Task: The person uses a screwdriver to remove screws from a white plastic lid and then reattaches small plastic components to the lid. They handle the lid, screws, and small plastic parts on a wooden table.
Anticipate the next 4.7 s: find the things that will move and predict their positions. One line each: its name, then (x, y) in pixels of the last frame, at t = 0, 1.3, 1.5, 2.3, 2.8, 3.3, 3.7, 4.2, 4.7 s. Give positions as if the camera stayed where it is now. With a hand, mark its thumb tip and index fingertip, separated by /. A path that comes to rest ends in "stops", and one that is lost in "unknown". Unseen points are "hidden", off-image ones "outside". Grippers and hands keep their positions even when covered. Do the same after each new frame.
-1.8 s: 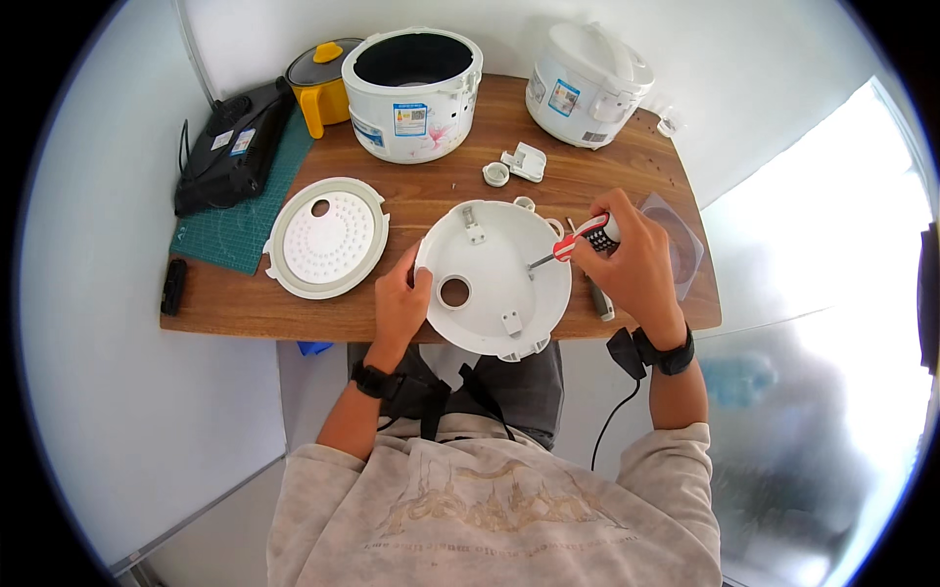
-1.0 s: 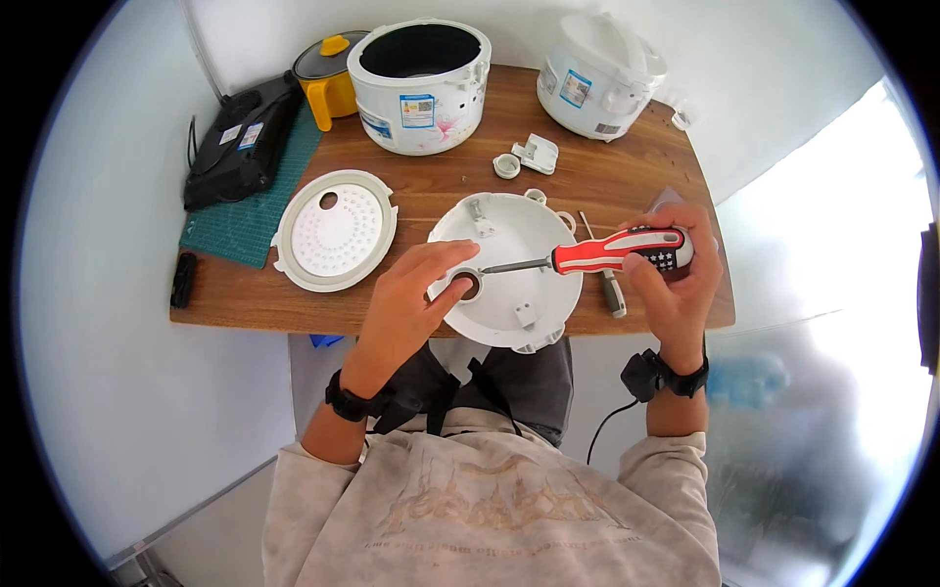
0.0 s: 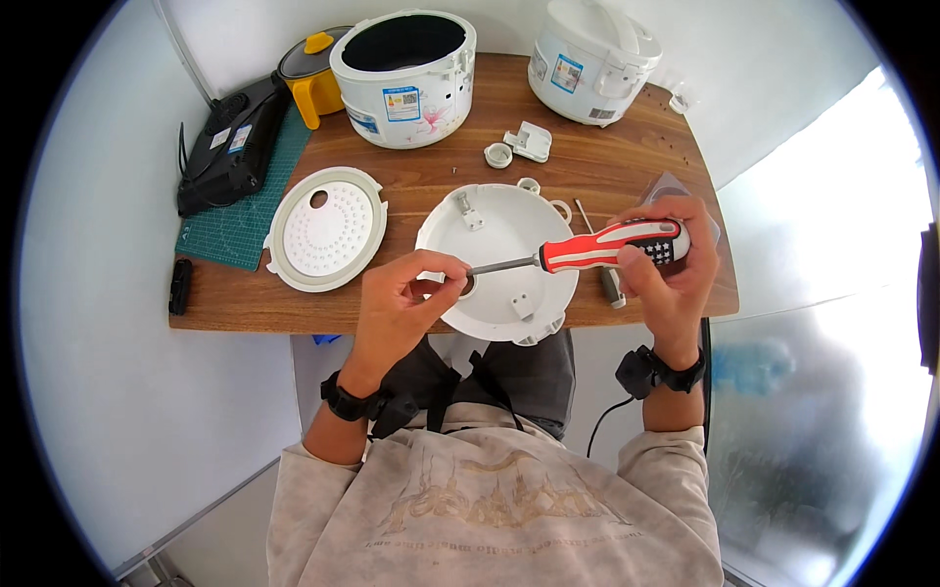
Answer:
red and white screwdriver: (587, 251) (602, 261) (588, 273) (576, 280) (566, 283) (555, 289) (550, 292) stops
small metal screw: (466, 273) (533, 278) (527, 293) (519, 299) (516, 301) (512, 304) (509, 307) stops
left hand: (457, 287)/(460, 273) (411, 249)/(406, 235) (432, 256)/(420, 232) (437, 257)/(423, 225) (435, 260)/(421, 224) (433, 264)/(442, 245) (434, 260)/(444, 243) (433, 258)/(441, 241) (427, 257)/(437, 241)
right hand: (618, 251)/(644, 213) (611, 271)/(629, 222) (595, 284)/(608, 231) (582, 290)/(595, 243) (571, 293)/(576, 247) (586, 305)/(561, 249) (562, 297)/(563, 232) (557, 306)/(564, 251) (555, 312)/(557, 265)

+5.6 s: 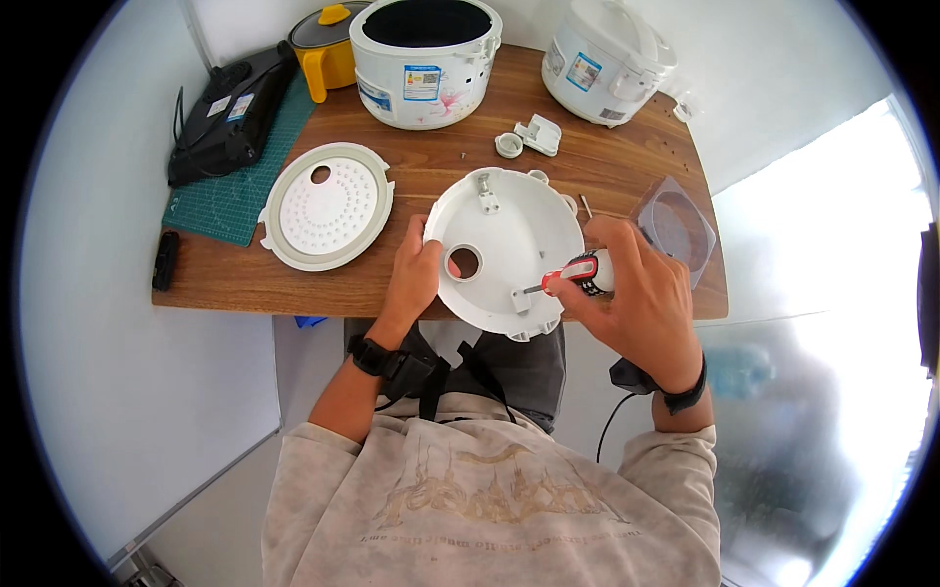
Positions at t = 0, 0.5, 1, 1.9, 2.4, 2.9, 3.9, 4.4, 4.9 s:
white plastic cooker lid: (504, 251) (503, 251) (503, 251) (502, 248) (503, 249) (503, 249) (500, 245) (499, 242) (494, 234)
small metal screw: (523, 291) (523, 290) (522, 292) (523, 290) (523, 289) (520, 289) (513, 284) (514, 281) (516, 268)
small metal screw: (542, 254) (542, 254) (542, 254) (540, 252) (541, 253) (541, 251) (537, 248) (537, 245) (533, 231)
right hand: (572, 280)/(588, 237) (558, 295)/(578, 255) (570, 304)/(584, 259) (571, 299)/(592, 255) (582, 299)/(607, 270) (579, 327)/(585, 281) (580, 313)/(588, 263) (573, 277)/(613, 291) (577, 269)/(608, 258)

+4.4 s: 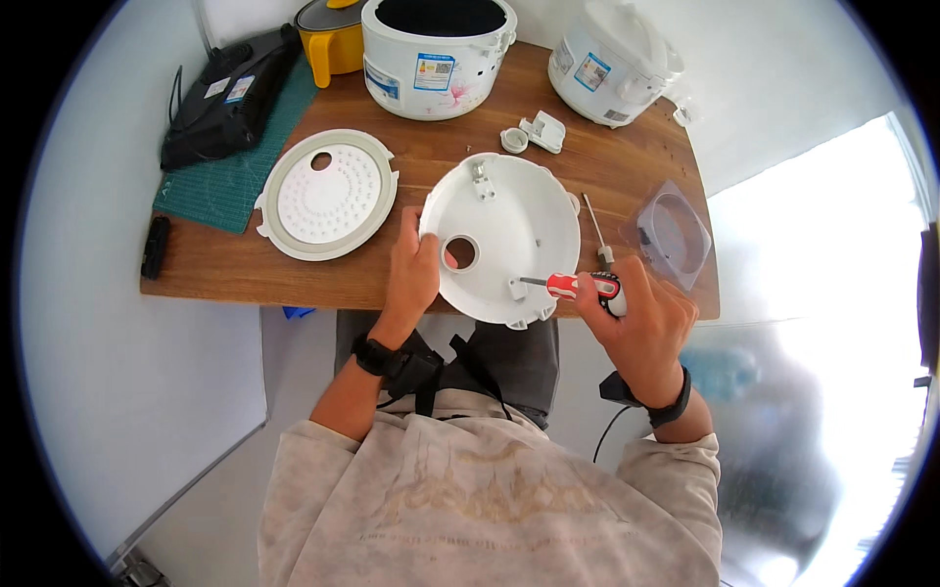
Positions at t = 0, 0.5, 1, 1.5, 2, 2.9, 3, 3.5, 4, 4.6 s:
white plastic cooker lid: (499, 238) (495, 229) (493, 231) (492, 228) (491, 224) stops
red and white screwdriver: (571, 288) (575, 271) (571, 269) (572, 261) (572, 260) (593, 226) (601, 228) (599, 253) (593, 273) (599, 283)
small metal screw: (520, 279) (523, 266) (523, 264) (524, 259) (522, 254) hidden hidden hidden hidden hidden
small metal screw: (538, 242) (534, 229) (533, 230) (531, 226) (528, 218) (533, 220) (536, 219) (486, 231) (465, 253) (453, 249)
left hand: (429, 235)/(436, 219) (428, 239)/(429, 221) (425, 239)/(427, 221) (423, 242)/(422, 221) (424, 243)/(421, 223) (433, 237)/(424, 223) (433, 228)/(426, 218) (424, 244)/(434, 226) (448, 253)/(468, 240) (438, 243)/(450, 231)
right hand: (579, 277)/(618, 292) (583, 269)/(614, 259) (577, 270)/(600, 262) (582, 245)/(607, 251) (573, 256)/(604, 249) (601, 217)/(628, 213) (614, 218)/(641, 216) (635, 250)/(658, 244) (637, 271)/(654, 262) (639, 287)/(663, 272)

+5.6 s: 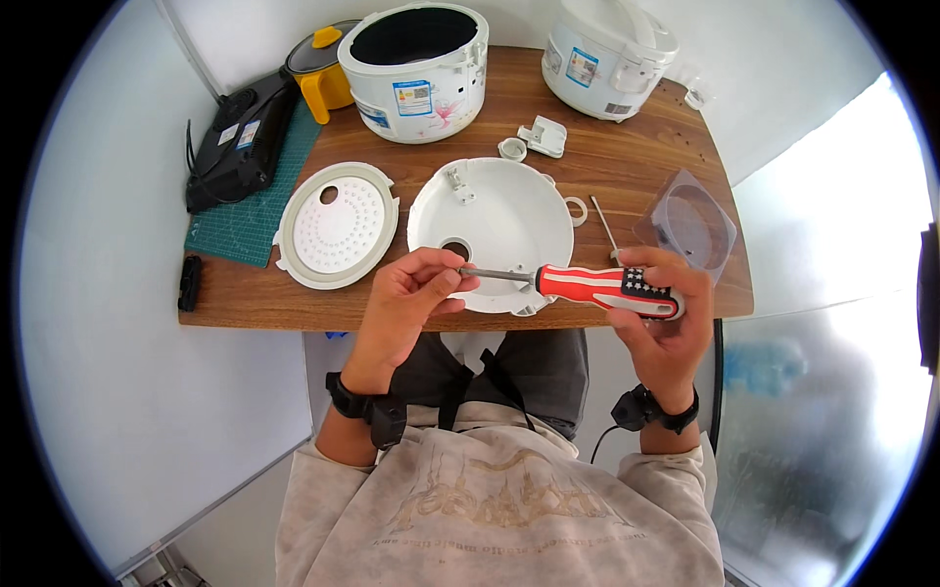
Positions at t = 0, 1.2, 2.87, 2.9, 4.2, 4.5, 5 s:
red and white screwdriver: (583, 285) (605, 283) (543, 270) (541, 271) (524, 271) stops
small metal screw: (461, 270) (476, 279) (503, 280) (503, 282) (484, 287) (493, 284) (484, 285)
left hand: (452, 272)/(459, 259) (456, 285)/(453, 246) stops
right hand: (601, 317)/(642, 279) (630, 319)/(681, 253) (573, 288)/(551, 222) (576, 288)/(547, 222) (530, 280)/(529, 228) (540, 295)/(543, 251) (521, 289)/(539, 239)

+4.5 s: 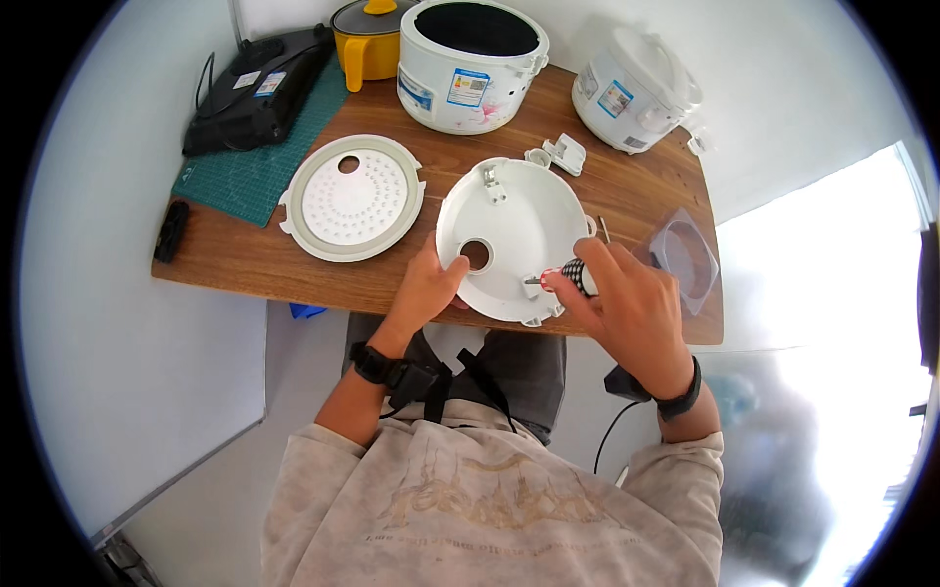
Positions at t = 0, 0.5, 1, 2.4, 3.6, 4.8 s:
white plastic cooker lid: (513, 239) (511, 241) (509, 240) (509, 240) (501, 237) (482, 234)
red and white screwdriver: (562, 277) (565, 275) (565, 283) (572, 288) (576, 273) (576, 248)
left hand: (463, 258)/(457, 236) (464, 258)/(459, 237) (460, 259)/(456, 238) (460, 255)/(453, 234) (463, 268)/(452, 255) (408, 219)/(437, 223)
right hand: (567, 299)/(580, 259) (558, 290)/(585, 247) (570, 305)/(587, 256) (583, 304)/(580, 263) (598, 248)/(618, 261) (580, 248)/(589, 242)

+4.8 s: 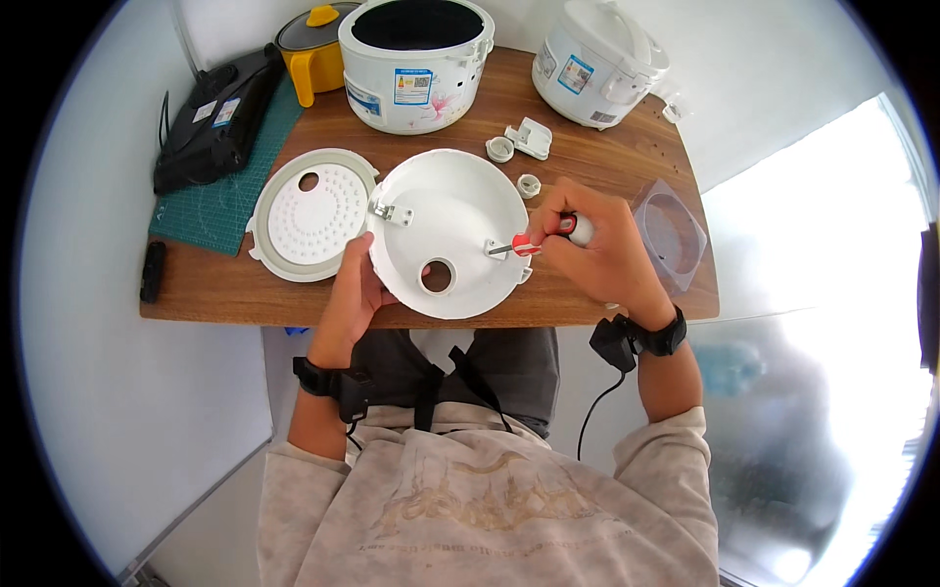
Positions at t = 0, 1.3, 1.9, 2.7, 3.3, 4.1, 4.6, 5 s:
white plastic cooker lid: (448, 233) (449, 261) (446, 260) (441, 262) (432, 271) (440, 268) stops
red and white screwdriver: (538, 239) (534, 200) (518, 190) (567, 223) (622, 190) (611, 190) stops
left hand: (369, 230)/(402, 228) (377, 249)/(371, 237) (385, 275)/(380, 220) (379, 274)/(372, 226) (374, 283)/(362, 247) (381, 275)/(370, 247) (367, 285)/(368, 262) (354, 288)/(364, 273)
right hand: (542, 239)/(551, 231) (550, 184)/(562, 169) (525, 191)/(528, 168) (577, 237)/(587, 202) (613, 216)/(614, 196) (584, 216)/(590, 206) (549, 218)/(563, 219) (554, 216)/(564, 225)

